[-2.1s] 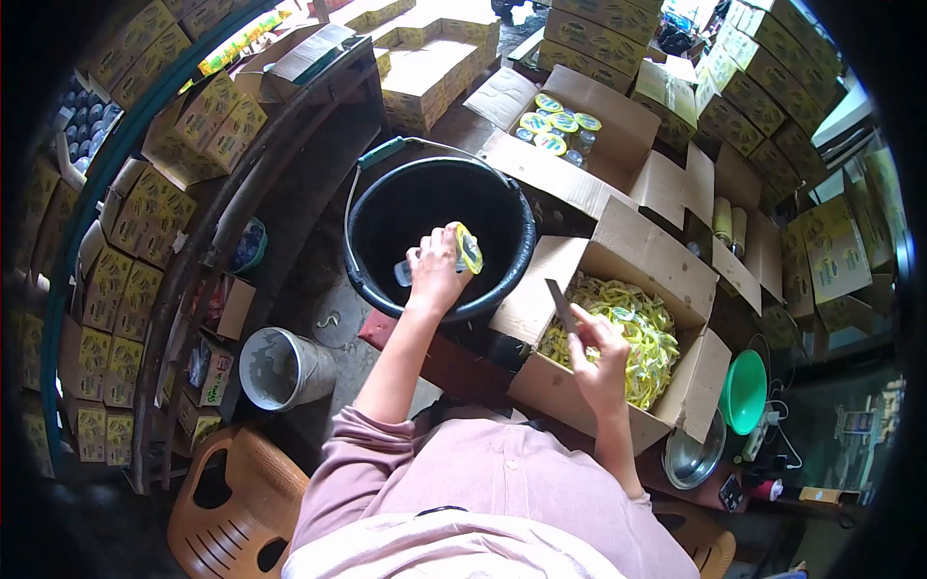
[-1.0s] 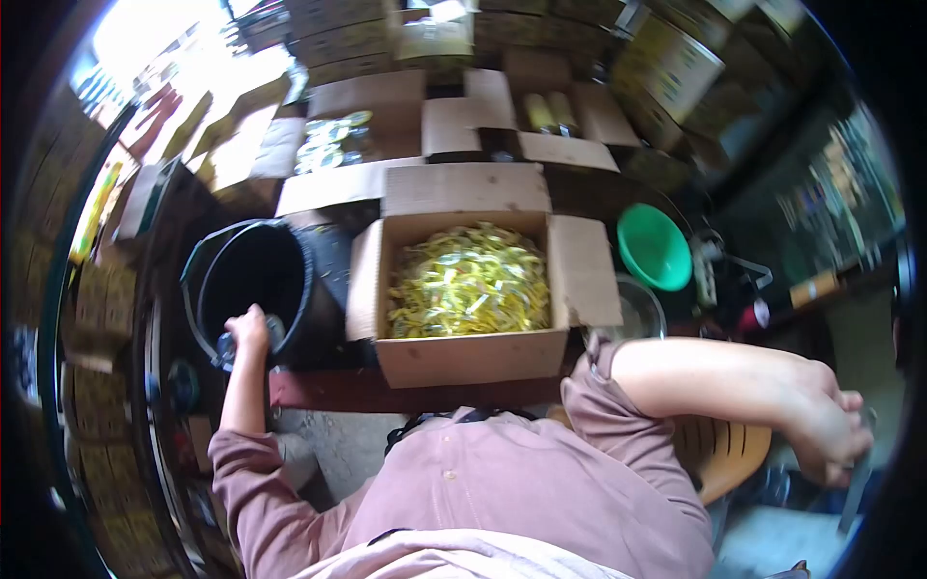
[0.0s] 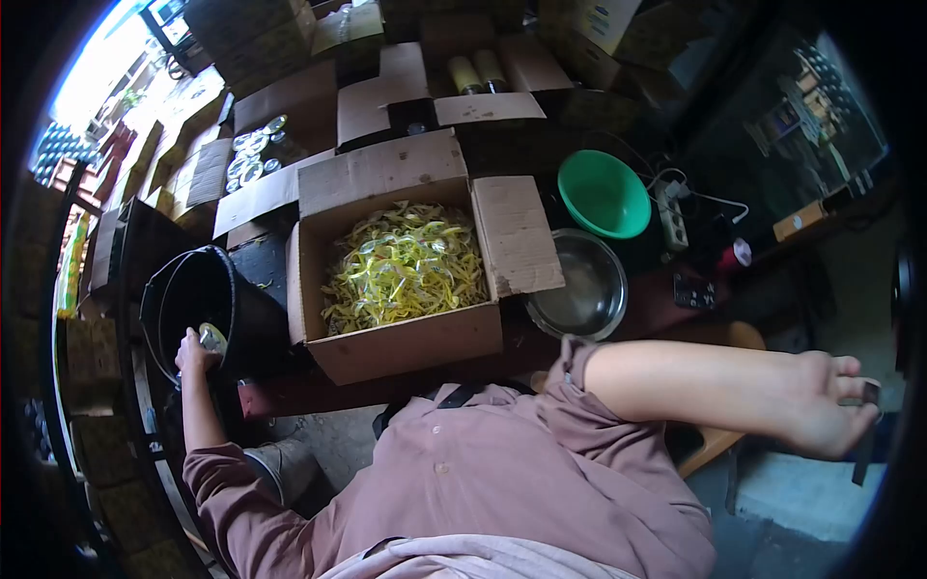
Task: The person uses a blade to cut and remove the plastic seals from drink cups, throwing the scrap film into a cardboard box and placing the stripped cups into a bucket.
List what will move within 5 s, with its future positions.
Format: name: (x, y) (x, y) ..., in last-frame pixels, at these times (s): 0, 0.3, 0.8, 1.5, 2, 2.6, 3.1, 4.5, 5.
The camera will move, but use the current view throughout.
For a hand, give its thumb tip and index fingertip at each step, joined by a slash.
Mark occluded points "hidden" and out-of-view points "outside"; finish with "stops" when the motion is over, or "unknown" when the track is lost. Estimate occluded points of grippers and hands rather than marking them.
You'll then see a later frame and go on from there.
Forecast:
clear plastic drink cup with yellow rim: (209, 342) (202, 351) (208, 353) (215, 350) (216, 346) (209, 349) (338, 238) (412, 262) (431, 267)
flat metal cutter blade: (866, 434) (821, 350) (777, 295) (763, 283) (749, 245) (750, 250) (521, 170) (420, 249) (439, 231)
left hand: (216, 357)/(192, 335) (211, 361)/(185, 346) (217, 359)/(195, 356) (221, 362)/(201, 362) (225, 357)/(204, 360) (219, 359)/(198, 364) (330, 262)/(328, 237) (430, 301)/(406, 250) (450, 306)/(462, 275)
right hand: (871, 409)/(870, 423) (809, 330)/(819, 350) (760, 291)/(774, 297) (747, 283)/(756, 283) (734, 248)/(742, 244) (733, 252)/(743, 249) (519, 199)/(527, 180) (458, 240)/(448, 229) (460, 231)/(459, 220)

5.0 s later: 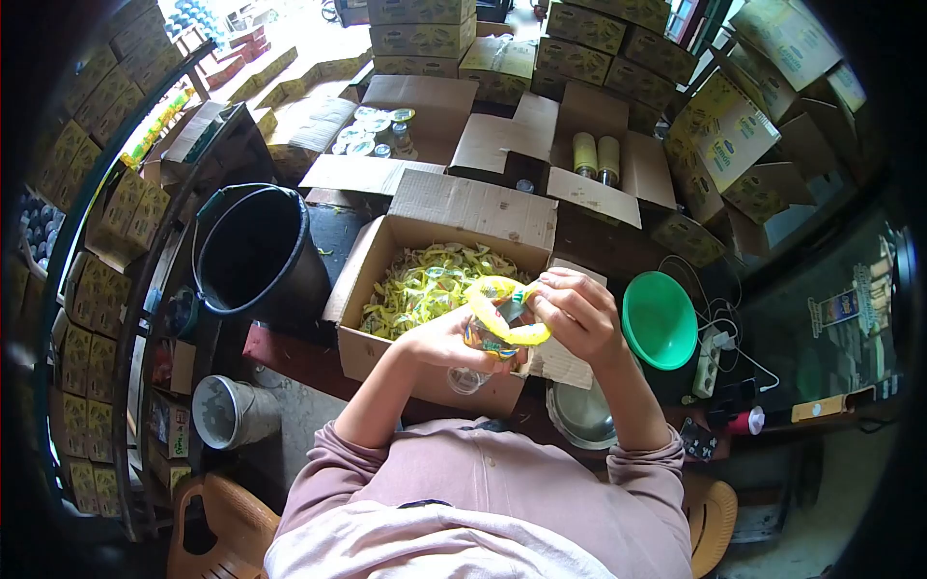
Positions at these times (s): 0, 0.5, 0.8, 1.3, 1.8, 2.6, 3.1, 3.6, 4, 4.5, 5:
clear plastic drink cup with yellow rim: (497, 327) (500, 273) (503, 281) (505, 285) (504, 298) (498, 320) (512, 288) (505, 310) (503, 331) (517, 287) (510, 294)
flat metal cutter blade: (519, 301) (516, 263) (525, 271) (526, 277) (522, 290) (528, 298) (533, 283) (530, 299) (531, 300) (546, 276) (530, 289)
left hand: (497, 369)/(519, 347) (514, 304)/(491, 248) (508, 311)/(496, 252) (507, 317)/(492, 259) (505, 331)/(502, 281) (496, 361)/(516, 341) (523, 323)/(507, 264) (514, 347)/(527, 309) (490, 367)/(527, 353) (507, 318)/(506, 261) (516, 326)/(514, 284)
right hand: (536, 309)/(541, 301) (543, 277)/(540, 265) (551, 278)/(545, 242) (549, 280)/(544, 241) (542, 292)/(538, 256) (542, 296)/(541, 256) (550, 282)/(545, 241) (544, 298)/(542, 258) (533, 302)/(536, 264) (557, 272)/(556, 233) (545, 280)/(543, 240)

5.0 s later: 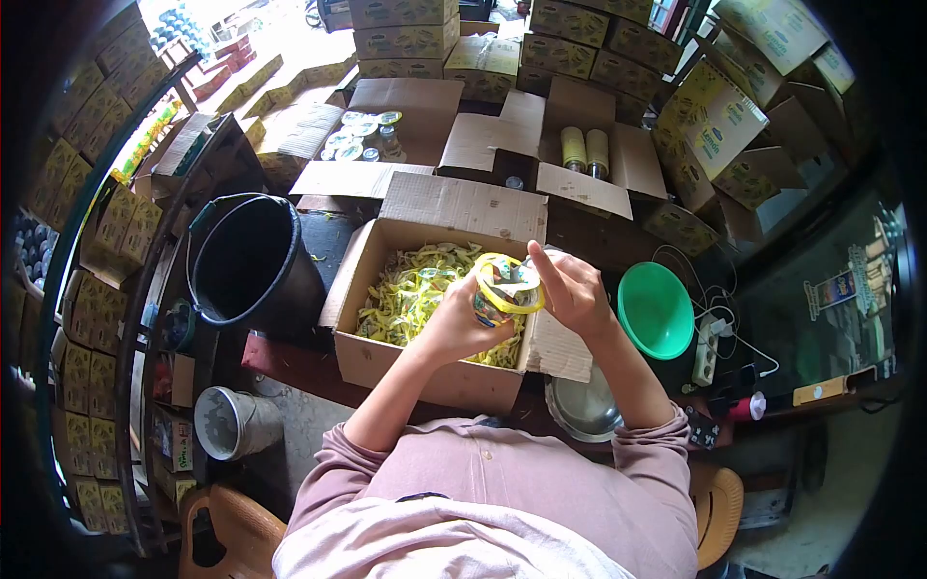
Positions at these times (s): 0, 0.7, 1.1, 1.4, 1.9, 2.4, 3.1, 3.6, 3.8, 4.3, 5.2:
clear plastic drink cup with yellow rim: (503, 291) (477, 303) (413, 307) (362, 311) (337, 315) (343, 272) (348, 262) (357, 252) (357, 253) (362, 254) (363, 263)
flat metal cutter blade: (521, 285) (495, 294) (430, 294) (374, 302) (394, 268) (397, 265) (401, 262) (400, 253) (394, 254) (392, 242) (406, 246)
left hand: (510, 323)/(506, 281) (482, 340)/(498, 287) (408, 343)/(444, 296) (353, 349)/(387, 331) (319, 355)/(359, 334) (341, 320)/(362, 247) (380, 286)/(354, 231) (379, 282)/(356, 226) (381, 283)/(356, 227) (387, 284)/(360, 232) (381, 294)/(365, 237)
right hand: (536, 276)/(532, 236) (522, 280)/(508, 250) (459, 282)/(433, 249) (401, 289)/(378, 258) (414, 266)/(399, 263) (482, 306)/(465, 262) (399, 283)/(402, 270) (395, 274)/(398, 260) (391, 274)/(391, 260) (391, 269)/(388, 249) (403, 270)/(404, 256)

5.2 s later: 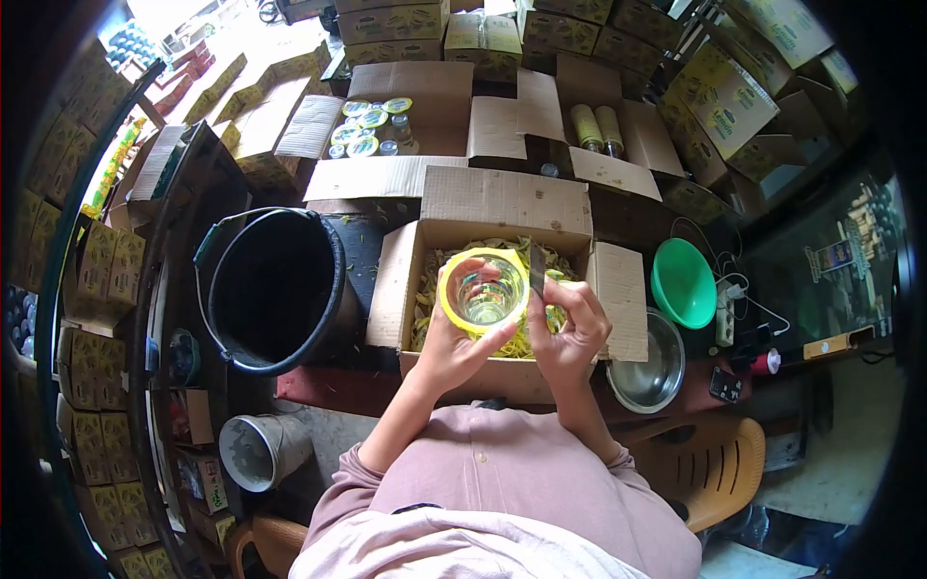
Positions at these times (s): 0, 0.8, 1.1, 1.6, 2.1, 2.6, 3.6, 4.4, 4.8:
clear plastic drink cup with yellow rim: (484, 292) (489, 298) (483, 290) (492, 299) (495, 305) (484, 300) (488, 304) (486, 300) (494, 308)
left hand: (513, 326)/(480, 262) (515, 333)/(490, 270) (511, 324)/(486, 264) (517, 334)/(494, 272) (521, 349)/(506, 274) (513, 333)/(492, 271) (515, 338)/(495, 279) (513, 332)/(488, 273) (515, 343)/(501, 281)
right hand: (533, 296)/(541, 284) (534, 297)/(541, 283) (533, 303)/(539, 294) (534, 292)/(537, 274) (534, 294)/(540, 277) (531, 302)/(537, 285) (532, 306)/(542, 295) (531, 316)/(537, 311) (539, 311)/(547, 301)

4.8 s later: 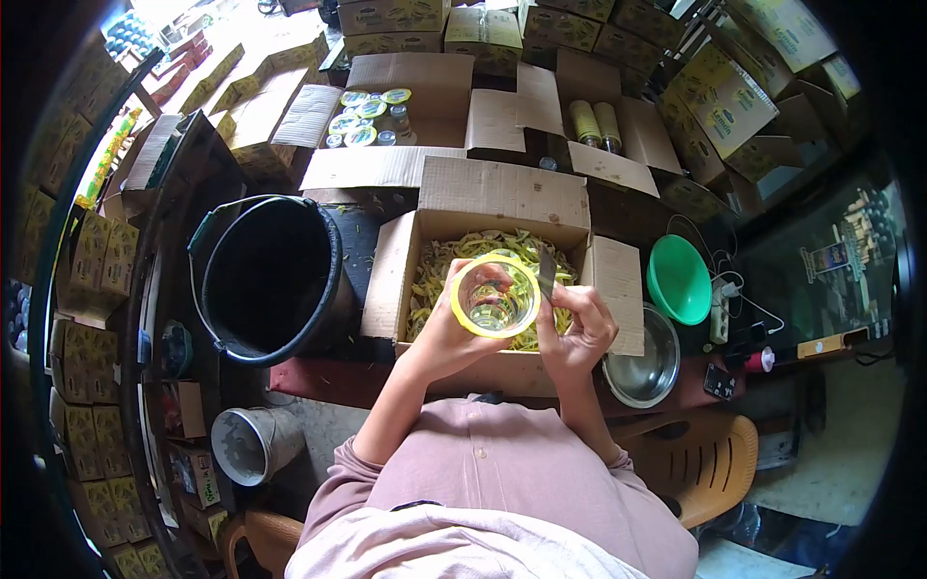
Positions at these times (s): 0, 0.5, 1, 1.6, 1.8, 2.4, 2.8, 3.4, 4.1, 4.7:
clear plastic drink cup with yellow rim: (495, 297) (506, 306) (492, 283) (501, 292) (500, 294) (496, 287) (498, 288) (502, 294) (511, 311) (502, 313)
flat metal cutter blade: (546, 269) (549, 267) (544, 274) (549, 262) (546, 256) (547, 285) (551, 273) (555, 283) (555, 279) (557, 297)
left hand: (516, 333)/(503, 270) (520, 350)/(511, 276) (510, 318)/(491, 250) (516, 327)/(500, 264) (516, 331)/(507, 266) (517, 321)/(495, 258) (512, 324)/(494, 264) (517, 331)/(504, 268) (514, 350)/(519, 284) (524, 354)/(516, 281)
right hand: (541, 300)/(549, 291) (540, 298)/(551, 287) (536, 298)/(548, 290) (542, 294)/(551, 282) (540, 292)/(549, 277) (537, 310)/(548, 303) (541, 300)/(551, 290) (543, 312)/(555, 305) (551, 310)/(560, 295) (550, 323)/(560, 313)

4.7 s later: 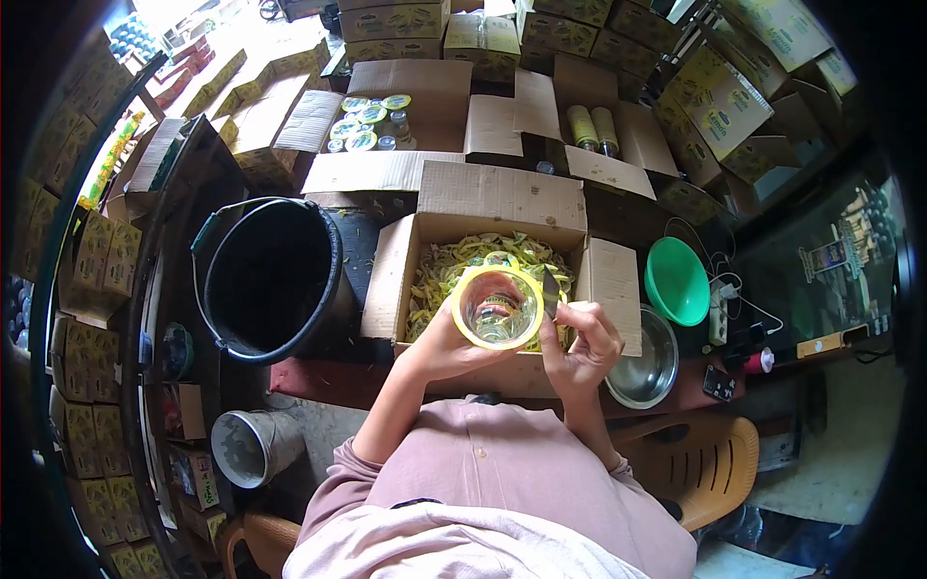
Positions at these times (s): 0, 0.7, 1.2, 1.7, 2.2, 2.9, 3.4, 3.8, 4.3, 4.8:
clear plastic drink cup with yellow rim: (497, 308) (503, 313) (493, 300) (494, 296) (499, 298) (495, 287) (502, 297) (498, 297) (500, 304) (496, 281)
flat metal cutter blade: (550, 292) (546, 281) (554, 276) (544, 282) (548, 267) (544, 280) (548, 272) (545, 283) (541, 271) (542, 267)
left hand: (519, 348)/(510, 277) (513, 355)/(516, 285) (512, 337)/(503, 265) (516, 331)/(501, 261) (516, 336)/(503, 265) (522, 319)/(496, 256) (518, 338)/(511, 273) (522, 333)/(507, 272) (515, 343)/(516, 281) (515, 319)/(497, 254)
right hand: (544, 319)/(553, 308) (544, 309)/(550, 293) (544, 305)/(556, 297) (535, 311)/(546, 303) (542, 301)/(551, 292) (540, 305)/(548, 292) (546, 301)/(553, 285) (541, 307)/(548, 295) (542, 300)/(547, 284) (542, 285)/(548, 273)

